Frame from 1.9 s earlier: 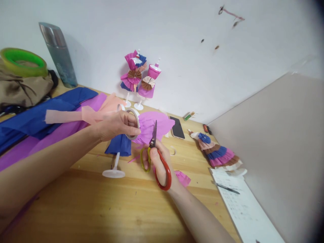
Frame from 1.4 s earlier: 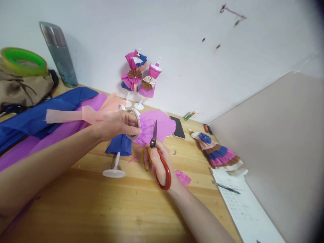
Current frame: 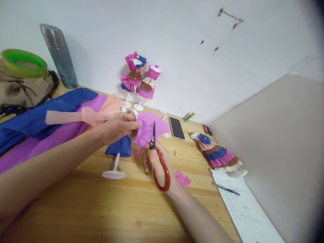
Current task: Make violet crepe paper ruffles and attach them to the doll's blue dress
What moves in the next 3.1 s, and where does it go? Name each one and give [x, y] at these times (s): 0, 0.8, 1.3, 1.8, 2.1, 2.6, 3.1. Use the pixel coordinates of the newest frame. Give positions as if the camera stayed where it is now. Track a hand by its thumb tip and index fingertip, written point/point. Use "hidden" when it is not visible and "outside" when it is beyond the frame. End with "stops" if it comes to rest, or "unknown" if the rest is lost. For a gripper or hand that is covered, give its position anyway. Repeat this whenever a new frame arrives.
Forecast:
flat violet crepe paper piece: [161, 126] [161, 120] [158, 118] [157, 117] [160, 121] stops
left hand: [146, 125]/[137, 132] [143, 133]/[138, 133] [143, 131]/[137, 130] [141, 132]/[135, 131] [141, 137]/[138, 136] stops

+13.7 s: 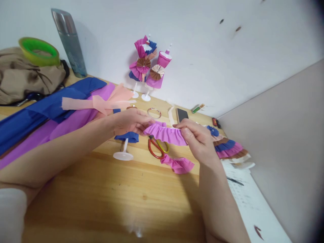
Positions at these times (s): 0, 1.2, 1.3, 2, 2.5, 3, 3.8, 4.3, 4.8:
thin white tape roll: hidden hidden hidden hidden hidden [161, 130] [149, 138] [141, 139] [148, 141]
violet crepe paper ruffle: [165, 134] [153, 133] [151, 134] [131, 139] [130, 141] [141, 143] [135, 157] [129, 162] [134, 155]
left hand: [157, 121]/[157, 124] [142, 130]/[141, 128] [139, 130]/[138, 129] [123, 137]/[122, 134] [122, 139]/[121, 136] [124, 148]/[123, 147] unknown
right hand: [181, 127]/[177, 136] [169, 128]/[169, 137] [166, 129]/[167, 138] [141, 133]/[146, 136] [141, 134]/[145, 138] [153, 130]/[153, 133] [157, 131]/[148, 137] [155, 139]/[147, 143] [154, 141]/[149, 146]

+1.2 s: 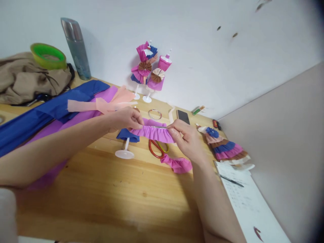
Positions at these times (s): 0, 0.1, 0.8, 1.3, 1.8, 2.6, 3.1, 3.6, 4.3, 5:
thin white tape roll: hidden hidden hidden hidden [161, 130] [150, 137] [142, 138] [148, 140] [151, 130] [149, 133]
violet crepe paper ruffle: [153, 133] [151, 134] [132, 139] [131, 141] [141, 141] [136, 154] [130, 158] [135, 153] [130, 134] [130, 137]
left hand: [142, 130]/[142, 128] [140, 130]/[139, 129] [125, 136]/[123, 134] [124, 138]/[123, 136] [126, 146]/[125, 145] unknown
right hand: [169, 128]/[169, 137] [166, 129]/[166, 138] [142, 132]/[147, 135] [142, 134]/[145, 137] [153, 129]/[153, 132] [156, 131]/[149, 136] [155, 138]/[147, 142] [154, 140]/[149, 144] [150, 131]/[150, 136] [148, 133]/[148, 138]

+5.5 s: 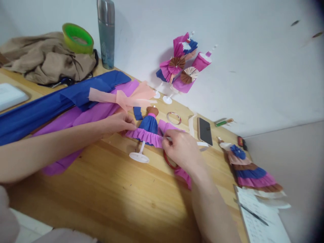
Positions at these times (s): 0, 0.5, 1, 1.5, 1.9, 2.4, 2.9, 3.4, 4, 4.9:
left hand: [138, 131]/[133, 131] [138, 132]/[132, 133] [139, 128]/[133, 127] [135, 132]/[129, 133] [135, 133]/[129, 137] [133, 134]/[128, 137] [135, 134]/[129, 136] [132, 135]/[127, 139] [130, 134]/[126, 139] [139, 138]/[136, 134]
right hand: [167, 138]/[166, 143] [167, 138]/[166, 142] [169, 134]/[167, 134] [165, 140]/[163, 141] [164, 140]/[162, 142] [162, 140]/[161, 141] [163, 140]/[161, 141] [163, 141]/[162, 142] [164, 142]/[163, 144] [164, 138]/[161, 140]

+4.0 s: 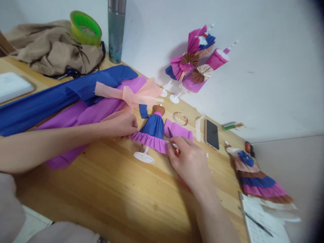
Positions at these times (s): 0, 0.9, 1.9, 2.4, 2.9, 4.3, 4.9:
thin white tape roll: [173, 144] [176, 142] [174, 143] [171, 142] [169, 130] hidden hidden
violet crepe paper ruffle: [150, 142] [154, 139] [154, 140] [153, 141] [152, 132] [145, 134] [147, 134]
left hand: [135, 132]/[131, 137] [144, 137]/[141, 132] [136, 133]/[134, 135] [137, 129]/[137, 130] unknown
right hand: [171, 143]/[168, 145] [171, 139]/[168, 140] [169, 140]/[166, 141] [167, 139]/[164, 140] [169, 129]/[165, 130] [160, 137]/[155, 138] [160, 137]/[157, 138]

